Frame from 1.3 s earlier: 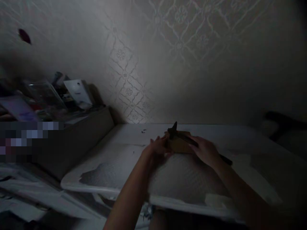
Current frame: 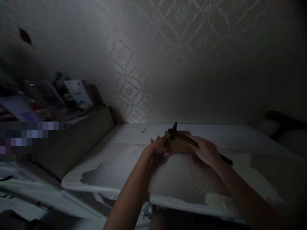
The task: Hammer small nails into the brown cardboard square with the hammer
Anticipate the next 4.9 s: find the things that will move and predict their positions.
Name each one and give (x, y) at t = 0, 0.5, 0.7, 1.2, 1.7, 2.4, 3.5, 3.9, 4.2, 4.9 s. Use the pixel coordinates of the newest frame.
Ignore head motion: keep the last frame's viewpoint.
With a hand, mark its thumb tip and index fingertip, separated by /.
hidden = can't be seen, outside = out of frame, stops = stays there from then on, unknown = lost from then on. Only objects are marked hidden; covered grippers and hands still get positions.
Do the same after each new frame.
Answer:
dark hammer: (196, 144) (196, 144) (199, 143) (213, 141) (215, 142) (217, 143) (217, 143) (219, 148) stops
left hand: (174, 155)/(172, 136) (174, 155)/(171, 136) (174, 154)/(171, 137) (176, 150)/(170, 140) (174, 143)/(168, 138) (155, 135)/(148, 131) (147, 136)/(148, 134) (147, 136)/(147, 136) (154, 134)/(154, 134) (172, 138)/(171, 140)
right hand: (192, 144)/(187, 137) (191, 144)/(187, 137) (193, 142)/(189, 135) (208, 140)/(206, 136) unknown

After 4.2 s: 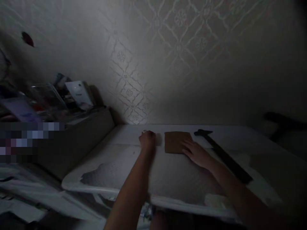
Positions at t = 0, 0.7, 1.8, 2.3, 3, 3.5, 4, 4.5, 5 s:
dark hammer: (218, 149) (218, 149) (218, 149) (217, 148) (215, 143) (198, 142) stops
left hand: (154, 134)/(154, 135) (172, 139)/(171, 140) (172, 141)/(171, 143) (171, 141)/(171, 142) (172, 149)/(171, 143) stops
right hand: (183, 149)/(180, 143) (182, 151)/(177, 145) (182, 151)/(177, 145) (202, 141)/(204, 136) (209, 144)/(209, 142) (193, 144)/(190, 138) stops

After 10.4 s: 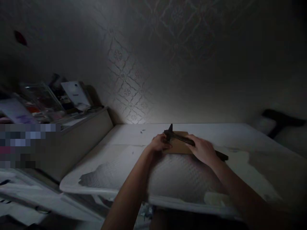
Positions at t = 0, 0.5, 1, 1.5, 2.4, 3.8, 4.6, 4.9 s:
dark hammer: (192, 143) (196, 142) (196, 142) (196, 142) (208, 138) (213, 142) (213, 141) (215, 146)
left hand: (171, 148)/(170, 142) (171, 148)/(169, 143) (171, 148)/(170, 143) (170, 148)/(170, 142) (173, 146)/(171, 139) (147, 137)/(147, 135) (147, 137)/(148, 137) (154, 134)/(155, 133)
right hand: (189, 143)/(185, 138) (192, 143)/(188, 138) (192, 143)/(189, 137) (191, 143)/(188, 138) (204, 138)/(203, 134) (208, 140)/(208, 139) (206, 137)/(203, 134) (196, 138)/(193, 136)

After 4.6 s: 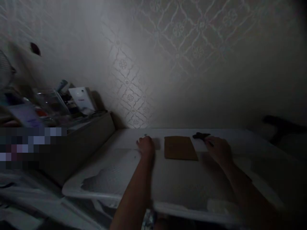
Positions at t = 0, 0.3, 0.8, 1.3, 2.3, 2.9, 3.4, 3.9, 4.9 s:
dark hammer: (215, 147) (217, 151) (217, 151) (217, 151) (217, 151) (216, 150) (210, 143) (202, 145) (200, 145)
left hand: (149, 142)/(150, 141) (156, 138)/(157, 137) (174, 144)/(176, 144) (175, 145)/(176, 145) (173, 147)/(175, 147) (173, 149)/(175, 148) (172, 149)/(175, 147) (172, 148)/(172, 144) (173, 149)/(172, 144)
right hand: (207, 142)/(205, 140) (198, 144)/(195, 141) (185, 154)/(182, 147) (185, 154)/(182, 147) (185, 154)/(182, 148) (209, 147)/(212, 143) (206, 143)/(206, 139) (198, 145)/(192, 139) (196, 146)/(190, 140)

